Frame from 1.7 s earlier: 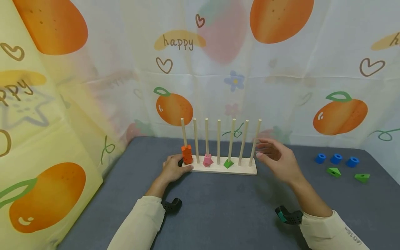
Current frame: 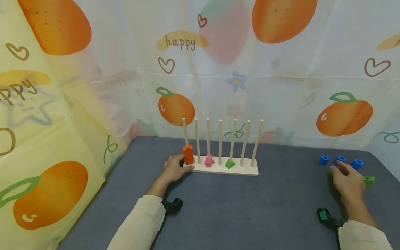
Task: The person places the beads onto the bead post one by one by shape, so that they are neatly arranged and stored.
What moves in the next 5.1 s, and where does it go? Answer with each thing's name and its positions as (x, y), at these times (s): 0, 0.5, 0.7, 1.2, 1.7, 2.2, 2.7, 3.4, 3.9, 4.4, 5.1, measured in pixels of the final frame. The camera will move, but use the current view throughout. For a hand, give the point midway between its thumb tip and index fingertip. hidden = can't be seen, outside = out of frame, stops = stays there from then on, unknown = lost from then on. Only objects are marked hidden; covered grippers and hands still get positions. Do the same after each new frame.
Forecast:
green triangle bead: (331, 174) (332, 173) (333, 172) (330, 165) (319, 154) (310, 148) (297, 136) (263, 115) (242, 112) (236, 117) (232, 128)
right hand: (332, 163) (326, 166) (325, 166) (318, 159) (309, 152) (305, 145) (294, 135) (259, 113) (237, 111) (228, 115) (231, 124)

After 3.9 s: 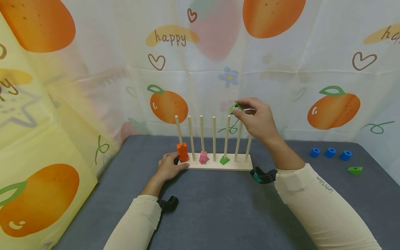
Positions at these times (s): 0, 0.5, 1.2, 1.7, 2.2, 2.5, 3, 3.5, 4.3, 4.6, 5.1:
green triangle bead: (235, 108) (230, 113) (226, 124) (225, 135) (224, 144) (224, 149) (224, 157) stops
right hand: (230, 107) (221, 112) (224, 120) (223, 128) (222, 139) (222, 143) (222, 149) (232, 146) (274, 133) (304, 130) (339, 136)

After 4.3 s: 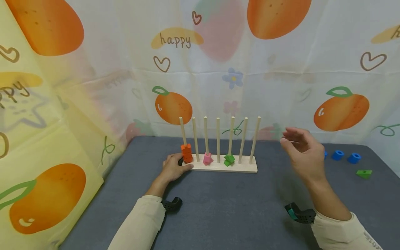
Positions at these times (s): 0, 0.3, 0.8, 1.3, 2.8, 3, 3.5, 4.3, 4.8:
green triangle bead: (364, 174) (364, 174) (364, 174) (364, 174) (360, 159) (358, 151) (348, 139) (313, 121) (275, 111)
right hand: (279, 134) (309, 131) (346, 138) (370, 154) (358, 157) (351, 151) (341, 140) (310, 122) (270, 112)

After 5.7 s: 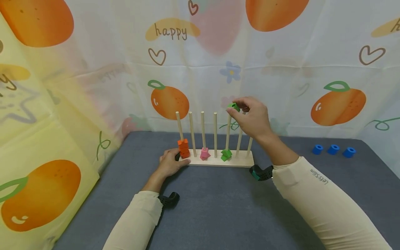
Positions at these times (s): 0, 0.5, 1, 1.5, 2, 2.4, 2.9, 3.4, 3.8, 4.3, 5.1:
green triangle bead: (234, 107) (231, 113) (230, 119) (228, 128) (227, 136) (226, 143) (225, 148) stops
right hand: (226, 107) (224, 112) (227, 112) (225, 126) (224, 133) (224, 137) (225, 140) (240, 134) (271, 127) (313, 126) (310, 145)

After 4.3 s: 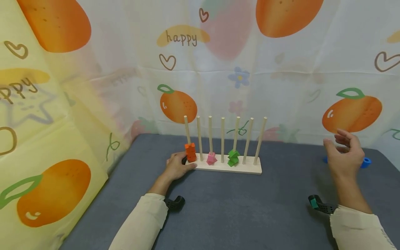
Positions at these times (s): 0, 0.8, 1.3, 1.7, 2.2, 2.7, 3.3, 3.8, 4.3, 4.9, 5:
blue cylinder bead: (326, 160) (329, 159) (318, 160) (316, 151) (313, 135) (300, 121) (278, 115) (267, 116) (263, 126) (259, 144) (258, 147)
right hand: (325, 134) (321, 153) (312, 157) (311, 148) (309, 133) (295, 119) (272, 112) (259, 114) (255, 125) (251, 143) (251, 145)

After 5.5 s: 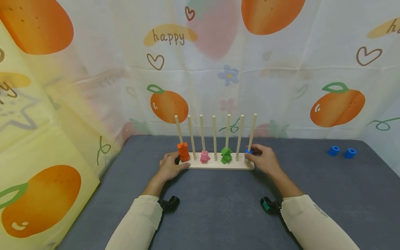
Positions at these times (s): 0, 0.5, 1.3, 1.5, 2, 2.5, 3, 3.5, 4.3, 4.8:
blue cylinder bead: (334, 150) (334, 150) (334, 150) (334, 150) (334, 150) (330, 148) (324, 137) (315, 125) (273, 112) (258, 111)
right hand: (242, 151) (250, 146) (320, 126) (330, 130) (332, 141) (322, 146) (316, 133) (307, 123) (266, 109) (251, 109)

